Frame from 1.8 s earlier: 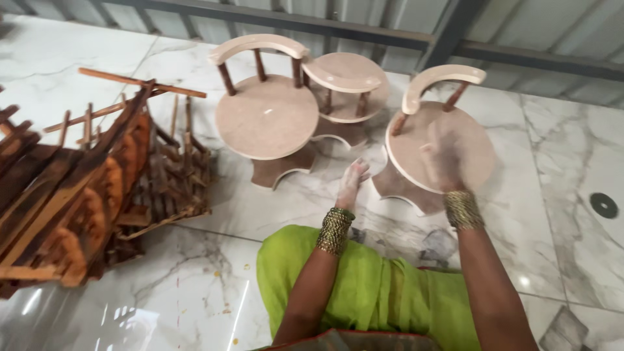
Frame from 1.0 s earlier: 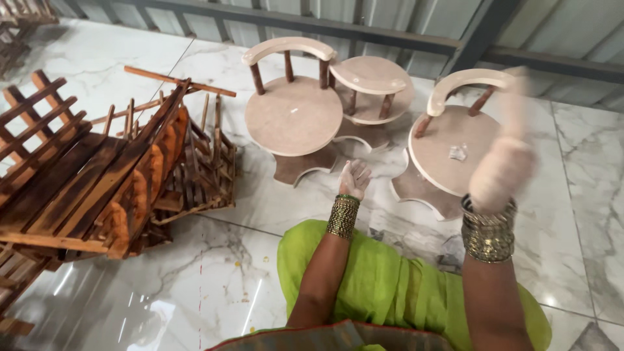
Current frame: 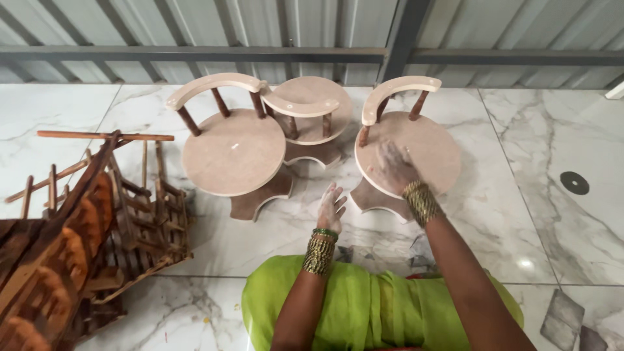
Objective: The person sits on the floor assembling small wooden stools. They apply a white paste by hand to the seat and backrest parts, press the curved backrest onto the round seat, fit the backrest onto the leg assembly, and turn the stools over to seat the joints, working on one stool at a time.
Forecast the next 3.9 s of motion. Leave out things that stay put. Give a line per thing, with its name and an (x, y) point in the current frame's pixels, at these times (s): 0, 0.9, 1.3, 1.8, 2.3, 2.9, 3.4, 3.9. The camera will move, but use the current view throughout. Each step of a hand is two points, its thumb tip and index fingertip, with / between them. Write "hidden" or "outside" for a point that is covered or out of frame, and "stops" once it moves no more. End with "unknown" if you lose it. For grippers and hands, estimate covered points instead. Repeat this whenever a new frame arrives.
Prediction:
left hand: (333, 186)/(335, 179) (327, 190)/(326, 181) (339, 191)/(337, 181) (344, 191)/(343, 181) (342, 191)/(341, 181) (337, 189)/(336, 179) (329, 192)/(327, 180) (321, 197)/(315, 189)
right hand: (365, 167)/(376, 139) (405, 163)/(427, 136) (364, 192)/(370, 158) (371, 196)/(397, 167) (365, 163)/(398, 137) (381, 172)/(411, 146) (425, 207)/(417, 187) (426, 206)/(417, 185)

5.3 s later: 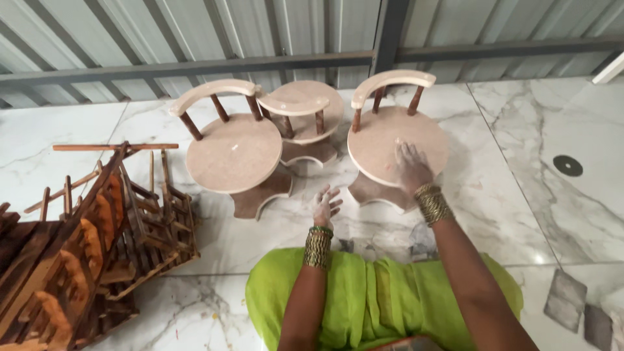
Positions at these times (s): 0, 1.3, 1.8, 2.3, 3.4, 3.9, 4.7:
small folded piece of sandpaper: hidden (437, 88) (359, 106) (444, 77) hidden (368, 101) (423, 88)
left hand: (330, 188)/(331, 181) (382, 208)/(390, 175) (375, 206)/(390, 176) (371, 203)/(385, 174) (370, 201)/(385, 175) stops
right hand: (381, 171)/(391, 147) (436, 79)/(434, 78) (365, 99)/(357, 96) (425, 79)/(425, 82) (367, 105)/(358, 98) (374, 110)/(367, 99) (423, 75)/(423, 77)

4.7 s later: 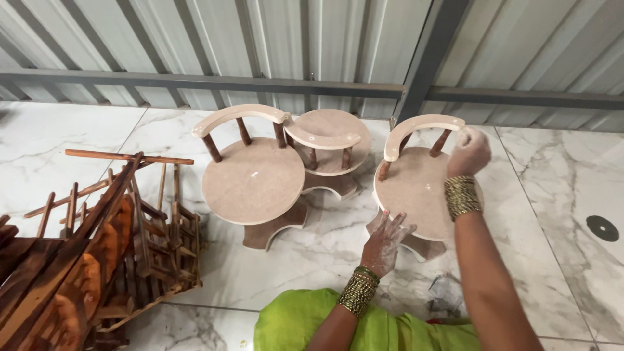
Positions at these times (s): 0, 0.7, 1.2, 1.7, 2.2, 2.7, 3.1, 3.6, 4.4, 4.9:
small wooden chair with curved backrest: (426, 190) (427, 192) (432, 193) (429, 194) (524, 217) (605, 251) (614, 255) outside (619, 257) (619, 257)
small wooden chair with curved backrest: (328, 144) (328, 144) (328, 144) (328, 144) (328, 144) (330, 146) (350, 156) (425, 212) stops
small folded piece of sandpaper: (464, 137) (448, 202) (460, 240) (472, 242) hidden hidden hidden (555, 285) (446, 153) (432, 155)
left hand: (392, 246)/(414, 223) (389, 243)/(413, 224) (406, 238)/(385, 216) (408, 223)/(400, 211) (486, 221)/(483, 220) (318, 143)/(317, 134) (316, 147)/(328, 141) (392, 150)/(402, 163) (391, 157)/(389, 145) (390, 155)/(391, 146)
right hand: (465, 125)/(465, 127) (441, 199)/(441, 197) (464, 241)/(461, 237) (485, 237)/(475, 231) (548, 255)/(545, 246) (609, 280)/(608, 277) (604, 278)/(622, 284) (606, 291)/(574, 287) (442, 144)/(448, 145) (422, 146)/(425, 144)

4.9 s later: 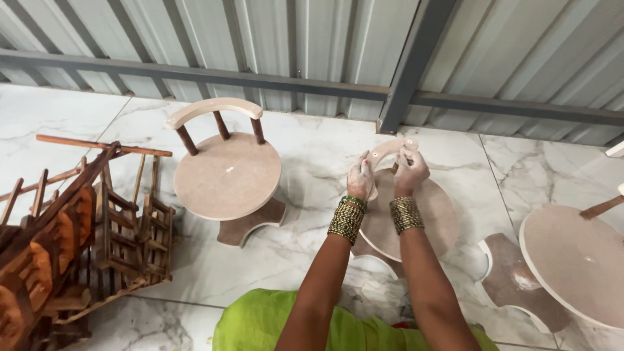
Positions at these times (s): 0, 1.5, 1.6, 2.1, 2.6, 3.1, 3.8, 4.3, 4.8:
small folded piece of sandpaper: (409, 157) hidden hidden hidden (419, 140) (375, 181) (462, 237) hidden hidden
left hand: (367, 155)/(370, 146) (369, 162)/(364, 153) (370, 161)/(365, 151) (368, 161)/(363, 153) (375, 158)/(366, 149) (364, 156)/(348, 144) (357, 201)/(340, 194) (380, 223)/(375, 221) (375, 207)/(368, 206)
right hand: (400, 147)/(403, 146) (403, 207)/(403, 207) (395, 237)/(396, 236) (408, 219)/(411, 215) (423, 134)/(419, 127) (375, 181)/(371, 180) (456, 231)/(452, 223) (413, 256)/(411, 242) (392, 260)/(386, 252)

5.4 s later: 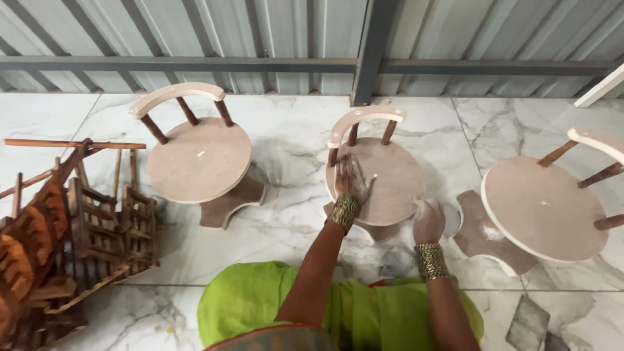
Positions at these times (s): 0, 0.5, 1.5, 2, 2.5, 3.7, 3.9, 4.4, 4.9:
small wooden chair with curved backrest: (375, 180) (377, 180) (371, 184) (330, 187) (307, 182) (357, 181) (367, 177) (386, 173) (386, 174)
small folded piece of sandpaper: (420, 206) (434, 209) (422, 214) (377, 208) (377, 216) (392, 226) (395, 225) stops
left hand: (379, 175)/(357, 148) (405, 226)/(413, 198) (404, 132)/(389, 134) (335, 107)/(339, 123) (301, 113)/(305, 127) (408, 128)/(407, 128) (420, 129)/(419, 130) (429, 154)/(425, 139) (350, 190)/(337, 166)
right hand: (419, 201)/(415, 198) (434, 209)/(435, 203) (423, 209)/(421, 202) (379, 212)/(377, 202) (378, 215)/(377, 208) (397, 212)/(391, 212) (382, 219)/(380, 222) (398, 211)/(395, 214) (403, 205)/(403, 207)

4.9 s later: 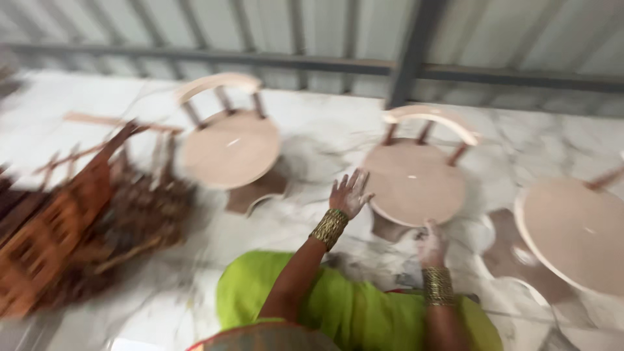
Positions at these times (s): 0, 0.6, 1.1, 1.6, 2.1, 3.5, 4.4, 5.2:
small wooden chair with curved backrest: (412, 180) (418, 170) (470, 144) stops
small wooden chair with curved backrest: (232, 146) (232, 145) (235, 146) (314, 164) (346, 180) (350, 189) stops
small folded piece of sandpaper: (421, 233) (387, 205) (452, 180) (421, 195) (411, 162) hidden hidden hidden
left hand: (373, 193)/(363, 167) (222, 166)/(219, 164) (244, 166)/(240, 163) (325, 187)/(324, 184) (303, 186)/(300, 186) (321, 173)/(312, 156) (322, 173)/(314, 159) (322, 173)/(311, 154)
right hand: (427, 214)/(427, 217) (394, 189)/(394, 188) (461, 158)/(460, 158) (418, 184)/(429, 169) (407, 158)/(412, 153) (318, 160)/(307, 154) (323, 168)/(310, 159) (323, 126)/(317, 123)

